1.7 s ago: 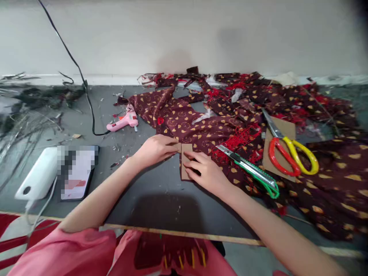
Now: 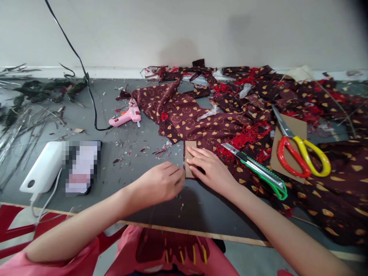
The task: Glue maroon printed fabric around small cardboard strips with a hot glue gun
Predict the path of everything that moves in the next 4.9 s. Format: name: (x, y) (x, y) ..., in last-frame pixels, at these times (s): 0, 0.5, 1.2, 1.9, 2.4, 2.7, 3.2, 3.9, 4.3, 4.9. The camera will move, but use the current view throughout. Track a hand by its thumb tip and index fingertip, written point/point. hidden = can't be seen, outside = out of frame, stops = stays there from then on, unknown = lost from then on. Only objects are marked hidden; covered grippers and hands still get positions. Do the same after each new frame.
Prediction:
left hand: (180, 184)/(181, 183) (169, 122)/(176, 108) (176, 156)/(178, 157) (170, 145)/(171, 151) (180, 162)/(188, 159) (183, 163)/(190, 156) (190, 165)/(190, 150) (188, 173)/(191, 151) (188, 174)/(190, 150) (189, 176)/(194, 154)
right hand: (192, 165)/(187, 164) (191, 165)/(187, 149) (191, 166)/(187, 149) (192, 165)/(187, 149) (202, 156)/(197, 148) (201, 157)/(195, 149) (194, 162)/(192, 159) (190, 173)/(192, 157) (196, 169)/(194, 155) (194, 167)/(191, 158)

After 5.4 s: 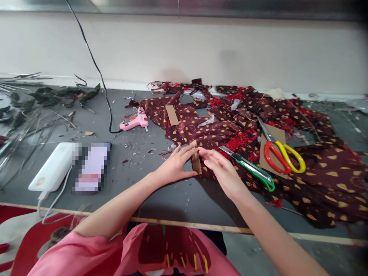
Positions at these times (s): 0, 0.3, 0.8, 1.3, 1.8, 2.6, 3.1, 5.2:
left hand: (196, 173)/(201, 149) (192, 162)/(197, 152) (193, 162)/(194, 153) (193, 158)/(194, 155) (195, 164)/(192, 149) (186, 143)/(194, 137) (186, 159)/(196, 155) unknown
right hand: (204, 160)/(200, 153) (201, 158)/(198, 149) (200, 162)/(198, 151) (196, 171)/(193, 156) (201, 169)/(197, 153) (206, 182)/(201, 158) (204, 179)/(196, 161) (200, 169)/(195, 153)

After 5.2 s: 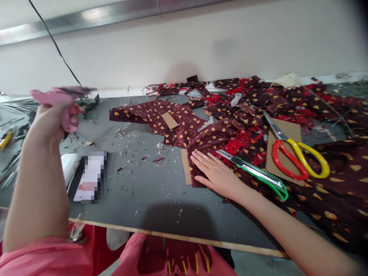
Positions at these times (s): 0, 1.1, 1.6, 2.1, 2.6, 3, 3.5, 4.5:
pink hot glue gun: hidden (74, 127) (125, 129) (124, 131) (124, 131) (124, 131) (124, 131) (161, 158)
maroon printed fabric: (215, 136) (205, 126) (208, 125) (207, 136) (206, 137) (204, 126) (211, 129) (214, 134)
right hand: (195, 176)/(190, 157) (173, 125)/(166, 122) (195, 128)/(186, 129) (219, 139)/(205, 136) (215, 126)/(217, 133) (200, 97)/(194, 95) (197, 165)/(194, 146) (196, 172)/(196, 155)

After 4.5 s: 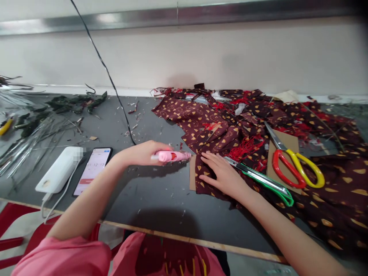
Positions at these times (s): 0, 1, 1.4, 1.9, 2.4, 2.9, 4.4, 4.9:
pink hot glue gun: (168, 156) (180, 141) (178, 141) (177, 142) (177, 142) stops
left hand: (167, 162)/(172, 157) (181, 149)/(176, 152) (179, 150)/(176, 151) (179, 150)/(176, 152) (178, 149)/(170, 153) (178, 149)/(174, 153) (175, 149)/(164, 153) (175, 150)/(165, 154)

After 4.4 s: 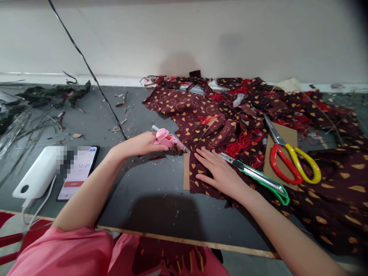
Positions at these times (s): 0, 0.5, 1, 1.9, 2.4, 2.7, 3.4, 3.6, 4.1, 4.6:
pink hot glue gun: (167, 140) (166, 140) (165, 139) (164, 140) (163, 144) (165, 166) (180, 169) (181, 171) (180, 172) (178, 171)
left hand: (167, 148)/(156, 151) (167, 148)/(157, 152) (166, 147)/(159, 151) (166, 148)/(153, 152) (165, 156)/(161, 153) (167, 178)/(164, 172) (177, 180)/(174, 174) (177, 181)/(176, 176) (175, 183)/(171, 175) (174, 182)/(169, 175)

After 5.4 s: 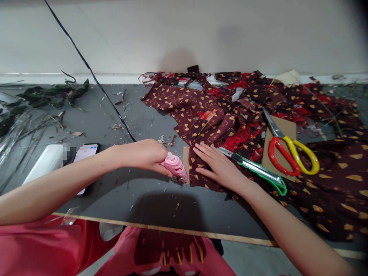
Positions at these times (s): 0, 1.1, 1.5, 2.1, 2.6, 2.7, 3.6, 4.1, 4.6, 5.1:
pink hot glue gun: (174, 164) (170, 156) (176, 164) (178, 164) (176, 163) (176, 163) (170, 155) (177, 162) stops
left hand: (173, 176)/(167, 169) (172, 169)/(164, 161) (174, 174)/(172, 169) (175, 175)/(172, 169) (175, 175)/(170, 168) (174, 175)/(168, 168) (172, 168)/(167, 163) (175, 173)/(170, 167) stops

